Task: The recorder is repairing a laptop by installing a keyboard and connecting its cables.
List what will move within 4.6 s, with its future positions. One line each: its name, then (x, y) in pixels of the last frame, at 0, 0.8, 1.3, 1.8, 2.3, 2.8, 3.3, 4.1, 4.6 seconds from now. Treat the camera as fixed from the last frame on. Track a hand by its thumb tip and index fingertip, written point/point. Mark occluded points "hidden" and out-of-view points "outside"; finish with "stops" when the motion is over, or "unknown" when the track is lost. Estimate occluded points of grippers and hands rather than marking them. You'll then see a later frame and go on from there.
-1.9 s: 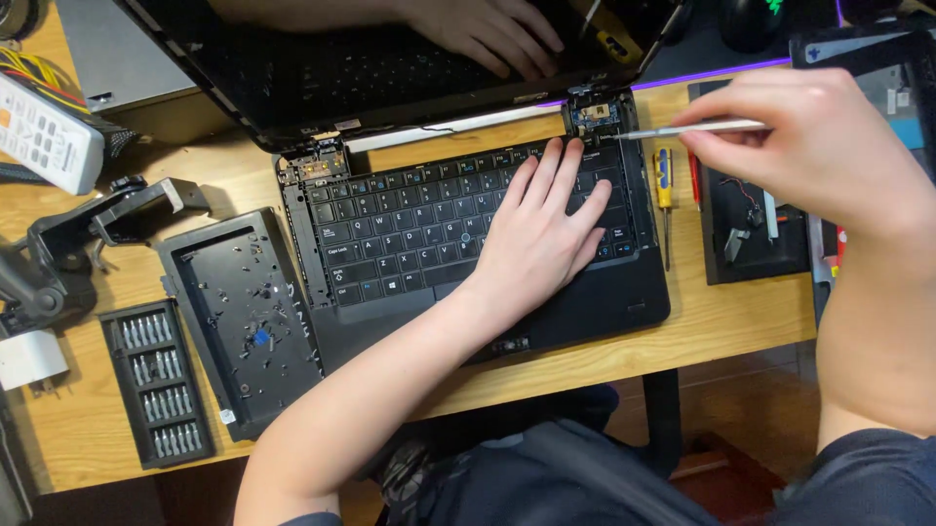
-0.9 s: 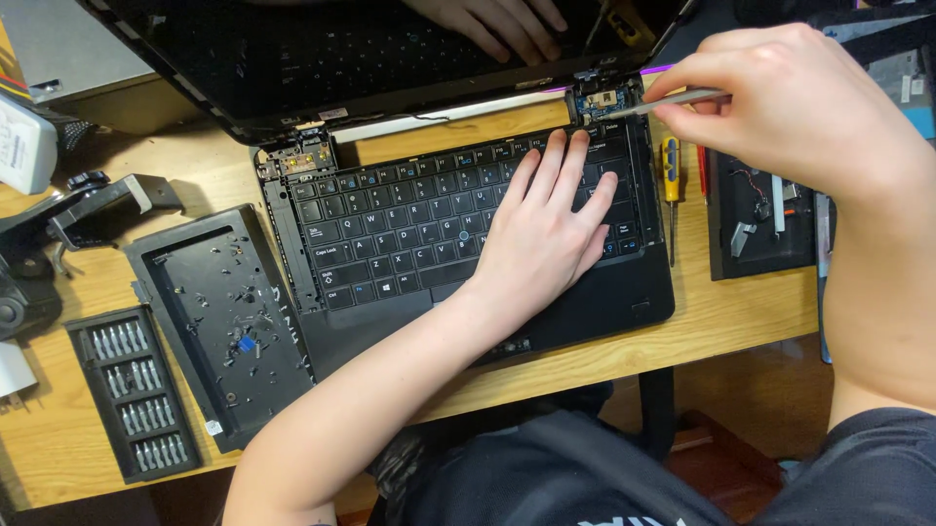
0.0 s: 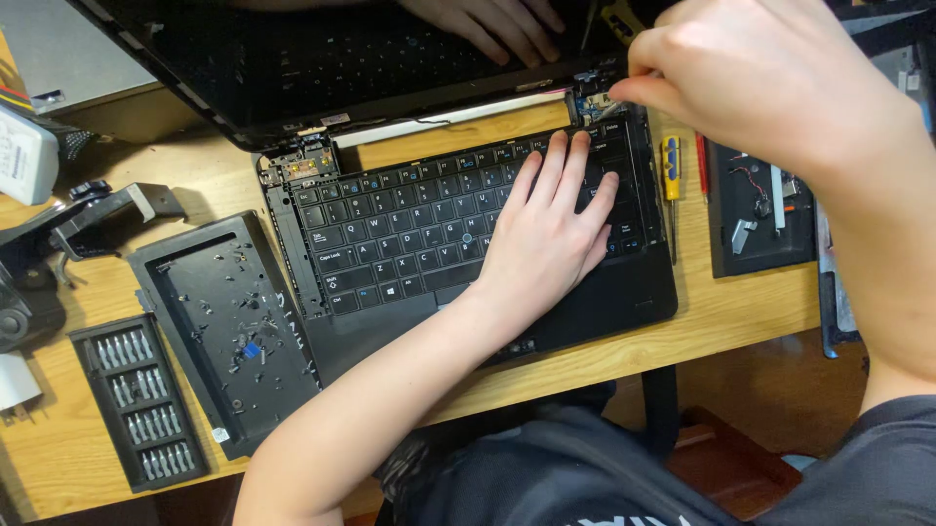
silver precision screwdriver: (611, 107) (634, 97) (643, 90) (646, 91) (642, 91) (648, 90) (644, 90) (634, 90) (630, 135)
left hand: (603, 232)/(608, 175) (600, 232)/(605, 175) (598, 233)/(604, 173) (592, 233)/(602, 172) (595, 229)/(596, 167) (598, 231)/(598, 169) (596, 234)/(600, 170) (595, 234)/(599, 170) (596, 226)/(595, 158)
right hand: (621, 105)/(653, 81) (623, 96)/(647, 76) (633, 111)/(641, 74) (632, 103)/(647, 73) (629, 105)/(644, 77) (632, 115)/(644, 80) (626, 109)/(643, 86) (613, 102)/(654, 78) (650, 147)/(641, 118)

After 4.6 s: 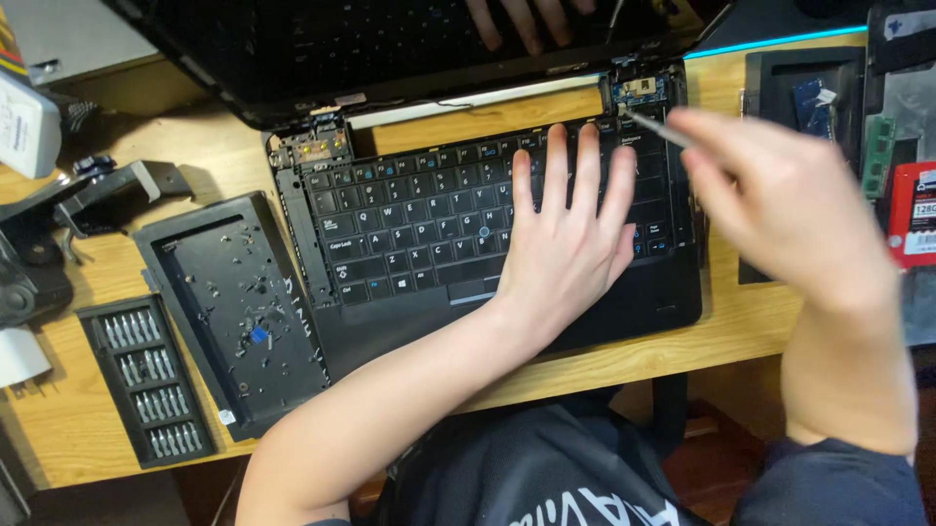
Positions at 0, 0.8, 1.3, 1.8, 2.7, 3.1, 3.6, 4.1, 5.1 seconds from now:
silver precision screwdriver: (673, 136) (641, 159) (618, 156) (628, 166) (569, 238) (568, 226) (607, 70) (583, 50) (600, 38)
left hand: (623, 229)/(630, 156) (626, 232)/(608, 149) (553, 125)/(544, 79) (510, 124)/(504, 121) (463, 139)/(462, 130) (465, 133)/(457, 124) (511, 99)/(502, 99) (514, 88)/(502, 89) (550, 170)/(533, 106)
right hand: (694, 151)/(688, 117) (654, 194)/(652, 154) (631, 200)/(628, 146) (645, 202)/(641, 161) (580, 255)/(571, 209) (576, 246)/(569, 204) (572, 93)/(582, 61) (555, 82)/(574, 66) (580, 80)/(589, 54)

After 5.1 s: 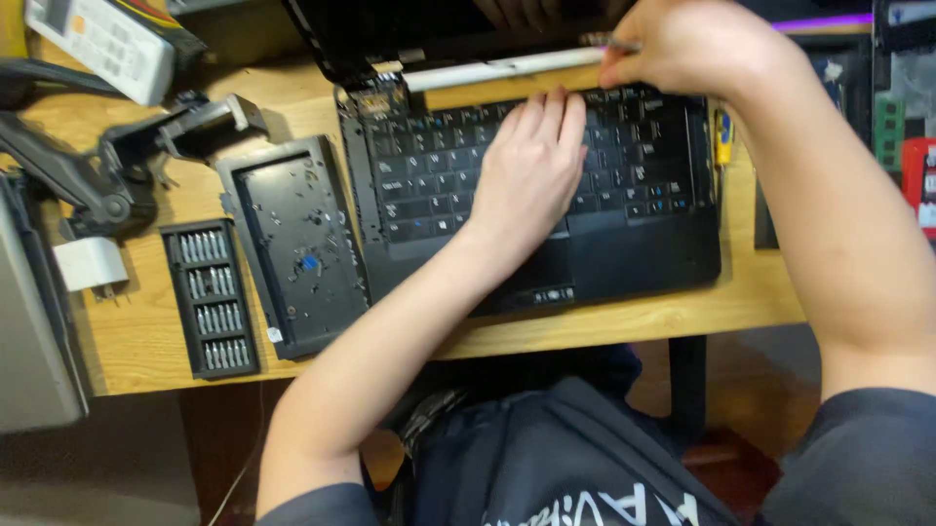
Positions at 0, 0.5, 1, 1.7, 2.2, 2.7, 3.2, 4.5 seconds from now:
silver precision screwdriver: (624, 47) (551, 155) (514, 168) (572, 140) (652, 107) (648, 136) (600, 190) (606, 171)
left hand: (577, 149)/(565, 90) (508, 196)/(458, 117) (458, 198)/(396, 133) (474, 192)/(449, 132) (525, 225)/(505, 155) (562, 332)/(569, 258) (546, 330)/(529, 256) (272, 286)/(254, 271)
right hand: (606, 81)/(614, 62) (568, 143)/(518, 109) (538, 164)/(479, 115) (592, 136)/(538, 114) (666, 106)/(621, 88) (660, 131)/(618, 99) (621, 211)/(592, 174) (602, 183)/(609, 165)

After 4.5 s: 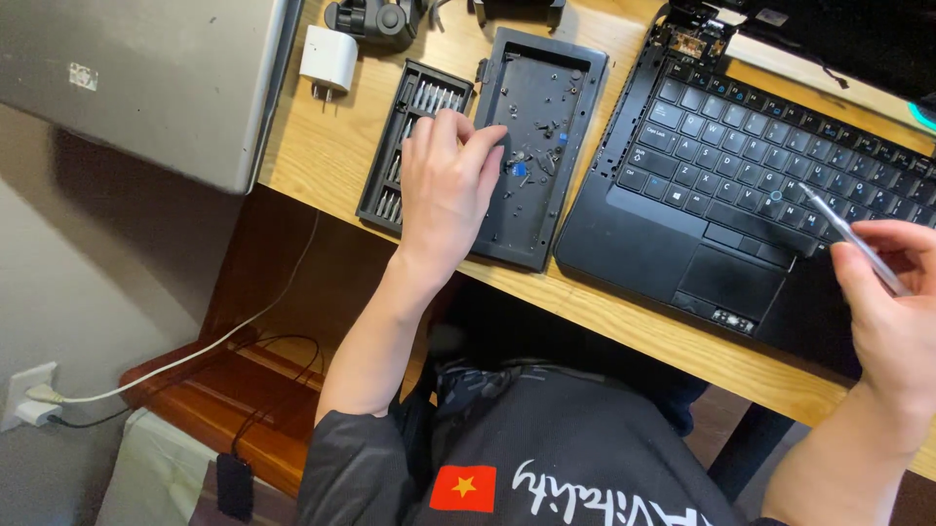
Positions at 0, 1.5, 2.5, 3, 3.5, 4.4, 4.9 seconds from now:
silver precision screwdriver: (851, 238) (888, 236) (873, 253) (850, 242) (717, 289) (731, 277) (725, 280)
left hand: (499, 151)/(502, 127) (477, 235)/(475, 221) (524, 222)/(524, 211) (538, 203)/(553, 215) (558, 208)/(556, 208) (523, 202)/(518, 194) (538, 211)/(548, 230)
right hand: (839, 247)/(858, 235) (917, 282)/(891, 290) (919, 289)/(879, 297) (885, 275)/(881, 271) (746, 311)/(760, 293) (761, 296)/(762, 277) (753, 297)/(756, 284)

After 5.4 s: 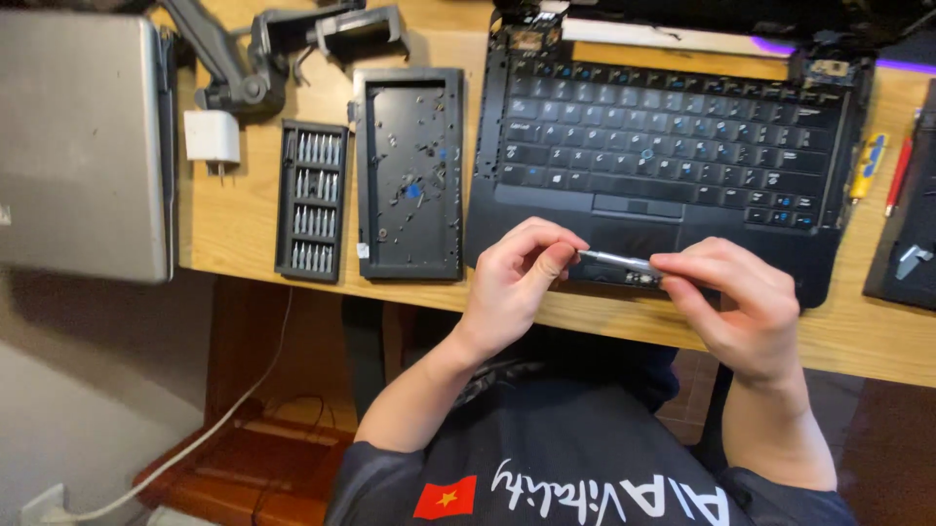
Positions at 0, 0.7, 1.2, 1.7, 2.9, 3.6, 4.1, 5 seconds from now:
silver precision screwdriver: (632, 263) (642, 267) (647, 276) (638, 274) (675, 270) (602, 13) (580, 5) (563, 13)
tiny screw: (576, 251) (601, 256) (608, 267) (598, 266) (609, 258) (545, 39) (536, 33) hidden
left hand: (571, 251)/(581, 249) (592, 258)/(594, 245) (596, 268)/(600, 256) (591, 273)/(597, 260) (525, 206)/(531, 179) (590, 137)/(547, 60) (579, 133)/(545, 64) (581, 131)/(546, 67)
right hand: (665, 273)/(664, 255) (677, 284)/(677, 263) (680, 292)/(682, 274) (673, 283)/(662, 270) (714, 276)/(711, 258) (620, 22)/outside (600, 8)/outside (582, 21)/outside

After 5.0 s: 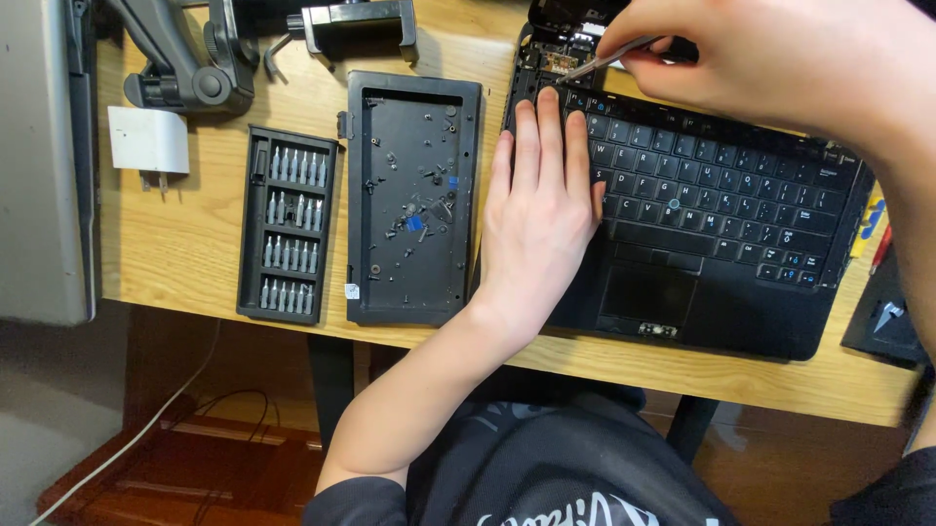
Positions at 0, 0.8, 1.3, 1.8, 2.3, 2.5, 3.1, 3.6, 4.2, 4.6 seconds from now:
left hand: (596, 184)/(569, 111) (599, 185)/(570, 113) (601, 182)/(572, 110) (609, 183)/(584, 110) (608, 189)/(588, 115) (613, 189)/(593, 115) (611, 186)/(591, 116) (609, 189)/(591, 116) (610, 188)/(593, 115) (613, 195)/(597, 121)
right hand: (626, 76)/(616, 43) (589, 64)/(619, 43) (579, 63)/(629, 37) (584, 67)/(649, 46) (608, 91)/(613, 28) (596, 73)/(652, 51) (604, 76)/(644, 62) (590, 81)/(632, 59) (589, 69)/(621, 38) (598, 73)/(627, 40)

